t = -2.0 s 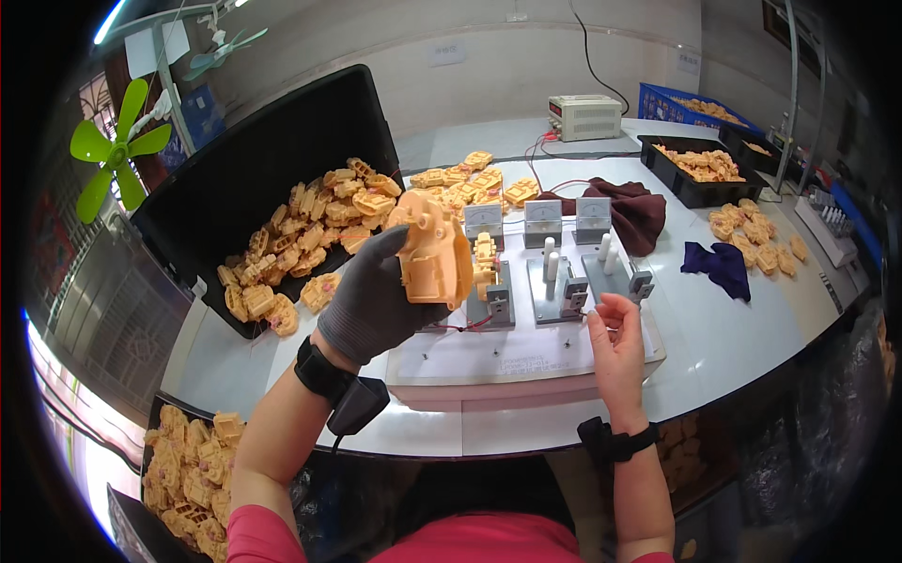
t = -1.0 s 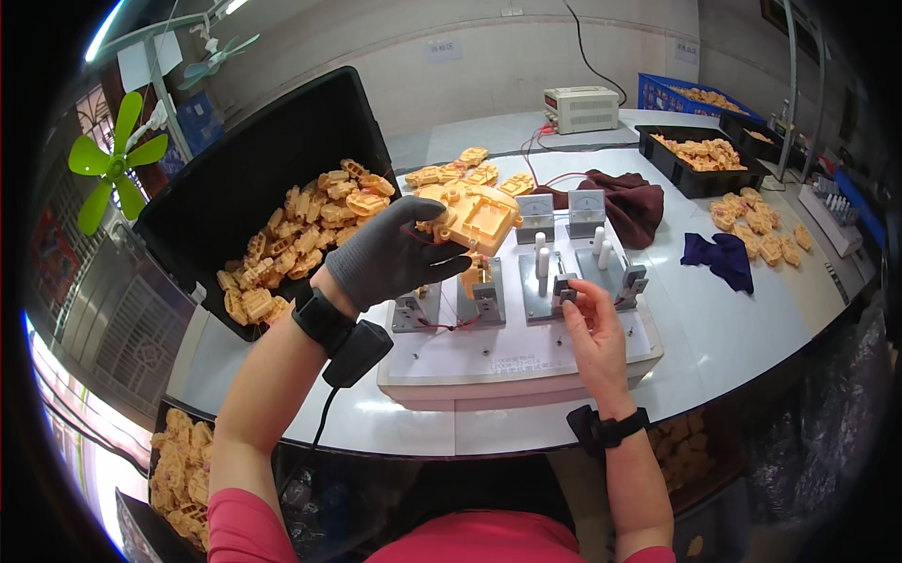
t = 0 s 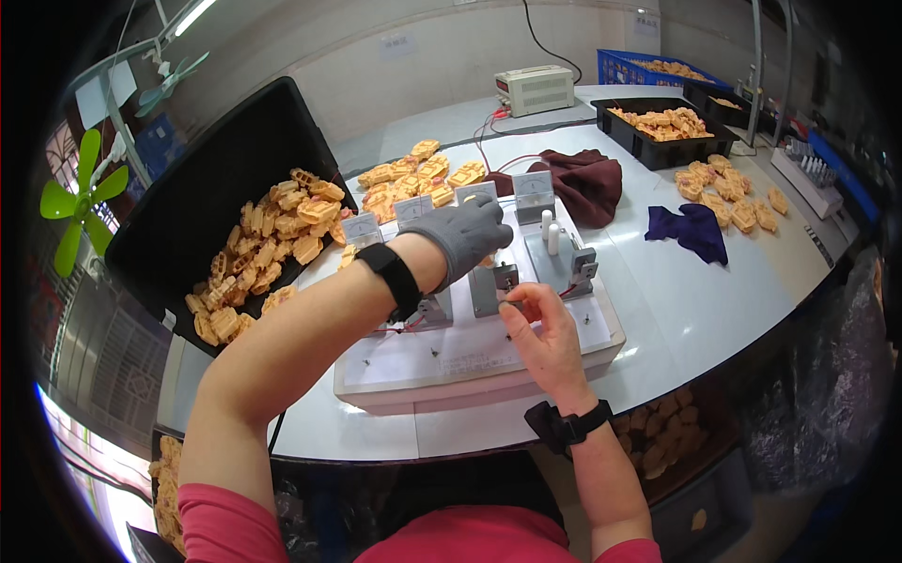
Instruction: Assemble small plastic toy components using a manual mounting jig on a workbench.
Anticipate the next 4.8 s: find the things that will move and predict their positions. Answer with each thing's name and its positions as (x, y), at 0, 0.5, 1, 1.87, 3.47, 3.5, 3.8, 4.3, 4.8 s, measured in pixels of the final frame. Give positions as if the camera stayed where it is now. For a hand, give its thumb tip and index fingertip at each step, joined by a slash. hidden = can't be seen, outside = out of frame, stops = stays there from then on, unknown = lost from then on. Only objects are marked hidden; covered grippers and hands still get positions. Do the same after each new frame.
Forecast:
orange plastic toy gearbox: (279, 300) (279, 300) (281, 299) (283, 298) (406, 168) (393, 169) (374, 180) (284, 362) (308, 403)
left hand: (465, 250)/(501, 240) (492, 259)/(547, 217) (387, 257)/(411, 186) (289, 312)/(280, 293) (392, 226)/(394, 168) (387, 231)/(391, 177) (382, 235)/(377, 187) (279, 387)/(271, 348) (309, 412)/(300, 397)
right hand: (503, 311)/(511, 299) (515, 296)/(521, 294) (543, 292)/(555, 265) (542, 299)/(544, 285) (506, 335)/(509, 330) (507, 336)/(509, 330) (508, 335)/(515, 330) (548, 267)/(550, 262) (496, 236)/(519, 227)

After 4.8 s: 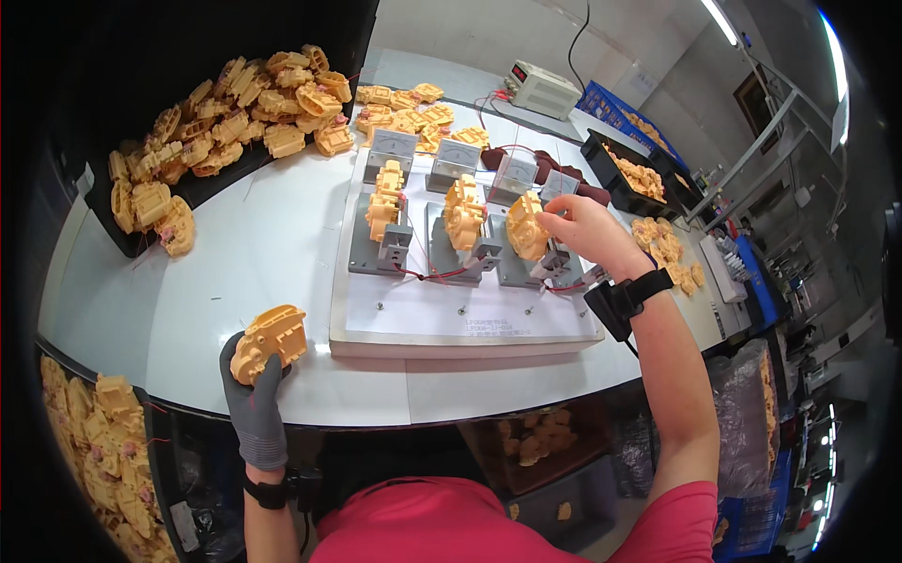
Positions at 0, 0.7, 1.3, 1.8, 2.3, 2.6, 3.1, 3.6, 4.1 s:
orange plastic toy gearbox: (269, 343) (268, 347) (268, 341) (270, 346) (273, 345) (272, 347) (419, 213) (598, 193) (579, 184)
left hand: (268, 357)/(247, 332) (266, 359)/(246, 334) (266, 355)/(245, 327) (272, 360)/(247, 333) (270, 360)/(247, 331) (273, 361)/(248, 333) (421, 239)/(398, 160) (598, 190)/(586, 180) (584, 179)/(572, 172)
right hand: (540, 219)/(549, 218) (516, 226)/(536, 210) (520, 206)/(551, 205) (530, 206)/(546, 210) (511, 223)/(545, 218) (560, 212)/(583, 200) (602, 283)/(600, 271) (600, 275)/(591, 260) (598, 282)/(586, 281)

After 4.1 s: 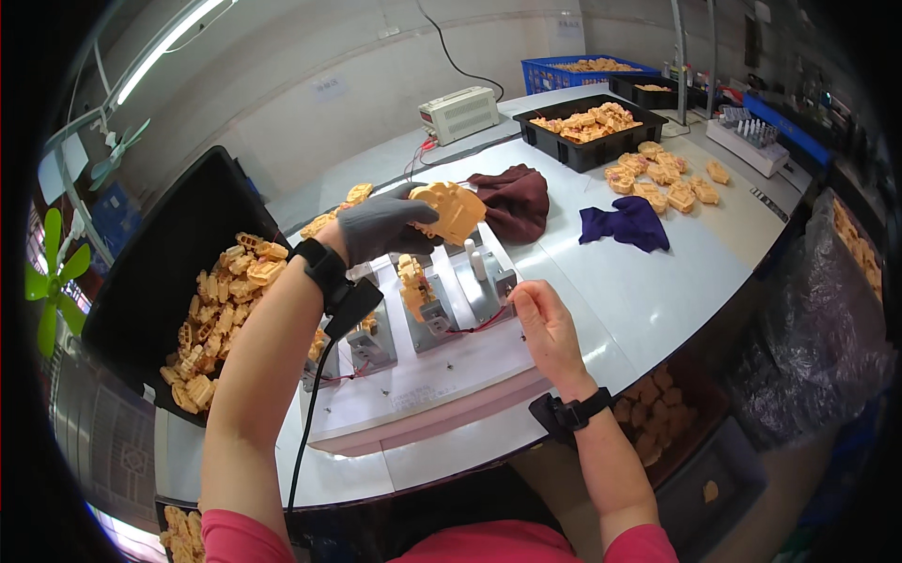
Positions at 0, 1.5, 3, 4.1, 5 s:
orange plastic toy gearbox: (448, 211) (478, 260) stops
left hand: (434, 210)/(441, 202) (407, 334)/(424, 264) (300, 435)/(298, 414) (297, 436)/(298, 417) (313, 443)/(300, 421)
right hand: (515, 297)/(513, 299) (541, 301)/(540, 291) (517, 331)/(518, 329) (523, 330)/(519, 328) outside

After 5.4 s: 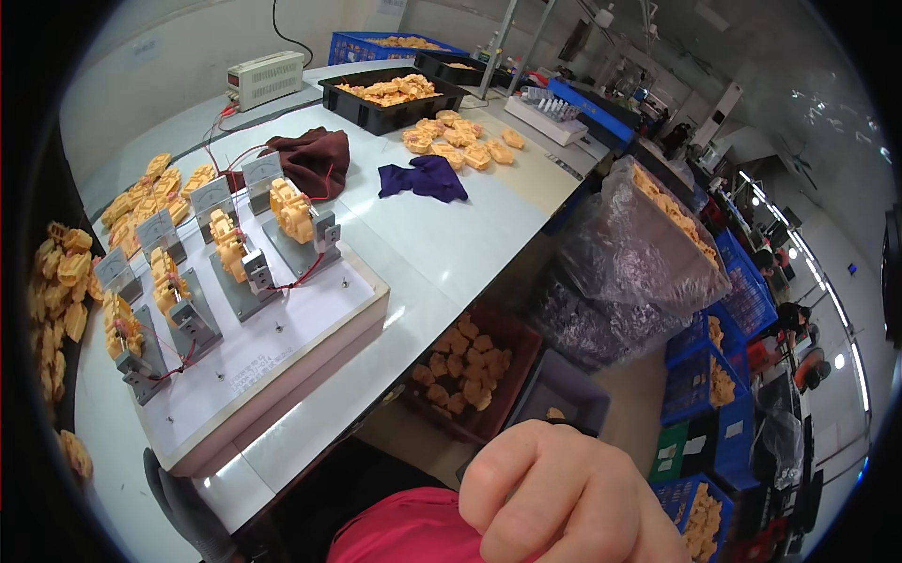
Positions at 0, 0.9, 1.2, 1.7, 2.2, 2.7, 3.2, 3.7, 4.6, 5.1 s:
left hand: (166, 473)/(152, 452) (176, 474)/(160, 452) (170, 478)/(157, 454) (170, 479)/(159, 456) (170, 475)/(161, 451) (172, 479)/(160, 454) (172, 476)/(156, 453) (175, 478)/(154, 454) (177, 433)/(163, 413) (184, 427)/(173, 414)
right hand: outside (522, 398)/(523, 410) (364, 278)/(360, 271) (356, 285)/(354, 277) (348, 282)/(344, 271) (294, 328)/(291, 323) (251, 352)/(247, 337) (219, 379)/(220, 376) (240, 373)/(229, 353) (241, 365)/(230, 348)

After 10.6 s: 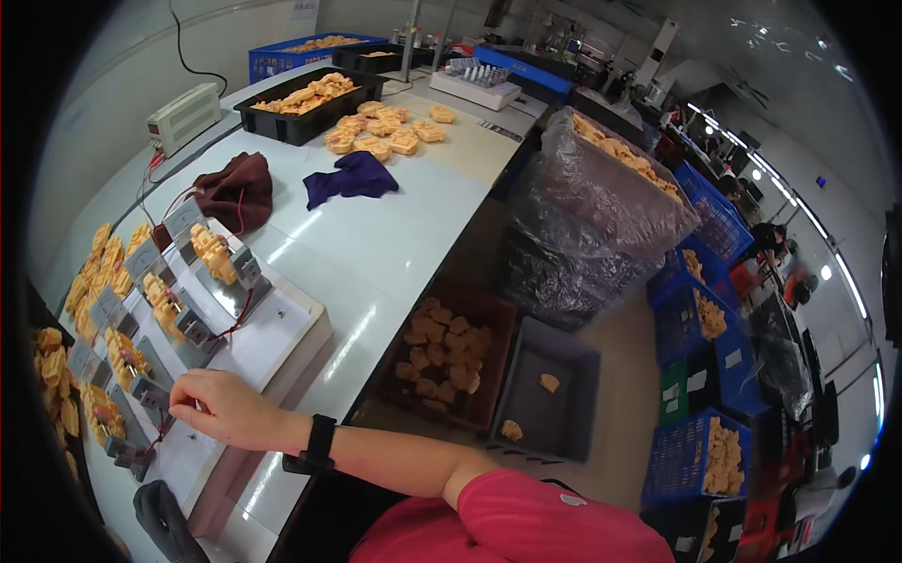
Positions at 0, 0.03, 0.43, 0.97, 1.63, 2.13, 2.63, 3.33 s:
left hand: (164, 497)/(156, 488) (166, 495)/(156, 485) (148, 494)/(144, 483) (88, 394)/(79, 370) unknown
right hand: (179, 412)/(185, 407) (178, 411)/(184, 407) (176, 418)/(182, 412) (138, 485)/(113, 457) (151, 482)/(121, 452) (193, 431)/(184, 421) (199, 441)/(198, 435) (199, 440)/(198, 435)

